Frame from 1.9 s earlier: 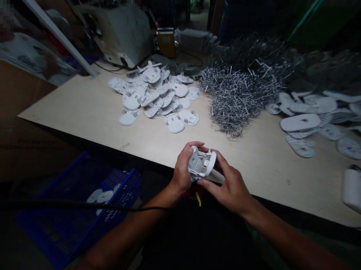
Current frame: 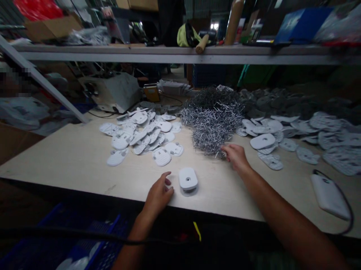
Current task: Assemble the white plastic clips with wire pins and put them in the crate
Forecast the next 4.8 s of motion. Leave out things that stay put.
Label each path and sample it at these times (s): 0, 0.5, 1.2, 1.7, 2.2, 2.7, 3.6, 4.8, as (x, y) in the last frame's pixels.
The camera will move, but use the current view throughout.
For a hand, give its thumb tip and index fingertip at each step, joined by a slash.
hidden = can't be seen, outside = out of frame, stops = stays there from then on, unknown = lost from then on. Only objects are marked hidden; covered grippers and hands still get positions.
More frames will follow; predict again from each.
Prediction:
left hand: (172, 188)/(172, 174) (167, 183)/(169, 178) (167, 183)/(169, 181) (167, 184)/(168, 181) (167, 183)/(167, 181) (168, 182)/(168, 180) (168, 180)/(167, 179) (167, 184)/(169, 181)
right hand: (221, 146)/(224, 152) (218, 143)/(221, 148) (224, 147)/(226, 149) (223, 147)/(224, 151) (227, 144)/(229, 148) (233, 149)/(230, 154) (237, 149)/(233, 152) (226, 141)/(227, 141)

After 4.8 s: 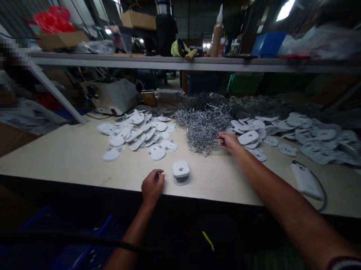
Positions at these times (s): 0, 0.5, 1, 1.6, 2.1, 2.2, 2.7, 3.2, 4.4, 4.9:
left hand: (161, 175)/(163, 173) (161, 175)/(163, 173) (161, 175)/(163, 174) (160, 176)/(163, 174) (161, 176)/(163, 174) (161, 176)/(163, 174) (162, 176)/(164, 174) (161, 176)/(163, 174) (138, 165)/(140, 162) (135, 165)/(139, 163)
right hand: (215, 135)/(216, 136) (214, 136)/(216, 136) (213, 137)/(214, 138) (216, 137)/(218, 137) (215, 150)/(216, 149) (215, 149)/(216, 149) (215, 139)/(218, 142) (217, 137)/(217, 140) (219, 144)/(222, 145) (219, 145)/(222, 146)

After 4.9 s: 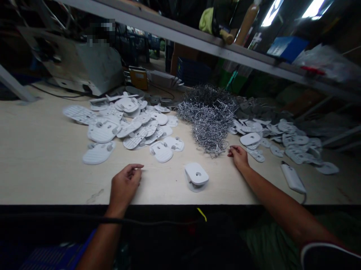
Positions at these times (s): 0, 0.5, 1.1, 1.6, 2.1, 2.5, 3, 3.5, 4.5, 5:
right hand: (230, 147)/(231, 147) (227, 152)/(228, 150) (229, 140)/(230, 140) (230, 140)/(230, 138) (231, 141)/(226, 140) (231, 141)/(226, 140) (231, 140)/(227, 140) (236, 141)/(231, 142) (241, 139)/(237, 138) (244, 140)/(240, 139)

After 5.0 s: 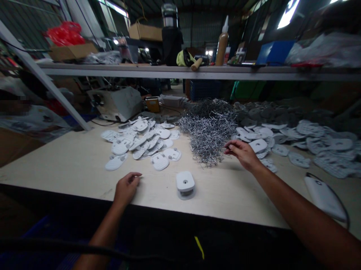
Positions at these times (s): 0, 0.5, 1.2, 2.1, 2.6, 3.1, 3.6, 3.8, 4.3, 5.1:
bent wire spring pin: (224, 150) (195, 206) (189, 210) (189, 200) (188, 198) (188, 198) (187, 197) (187, 197) (190, 197) hidden
left hand: (140, 177)/(141, 175) (191, 200)/(193, 203) (189, 210)/(189, 214) (186, 203)/(187, 206) (187, 203)/(184, 204) (187, 202)/(184, 197) (186, 200)/(184, 197) (186, 199)/(183, 195) (185, 195)/(186, 186) (186, 194)/(187, 186)
right hand: (228, 147)/(227, 146) (211, 205)/(198, 207) (206, 213)/(194, 214) (192, 200)/(193, 199) (191, 198)/(194, 199) (191, 198)/(194, 199) (191, 195)/(194, 196) (192, 192)/(197, 191) (194, 195)/(200, 190) (201, 187)/(196, 182)

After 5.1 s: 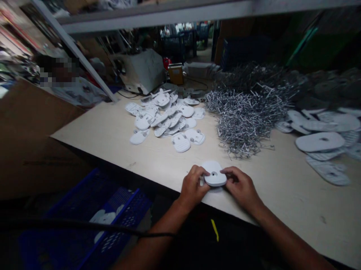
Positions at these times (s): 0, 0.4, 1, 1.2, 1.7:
white plastic clip: (213, 175) (196, 182) (95, 190) (112, 196) hidden
ribbed white plastic clip half: (139, 137) (139, 137) (139, 137) (139, 137) (149, 130)
left hand: (207, 183)/(209, 176) (187, 188)/(187, 178) (87, 193)/(78, 188) (112, 161)/(108, 156) (155, 132)/(152, 124)
right hand: (226, 180)/(221, 173) (220, 181)/(219, 173) (220, 182)/(220, 177) (220, 182)/(220, 178) (218, 182)/(216, 179)

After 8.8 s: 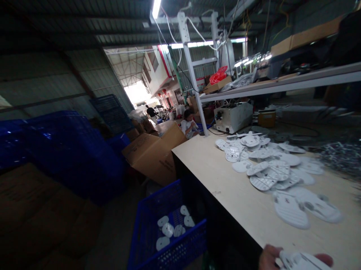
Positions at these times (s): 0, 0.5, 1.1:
ribbed white plastic clip half: hidden (297, 255) (282, 251)

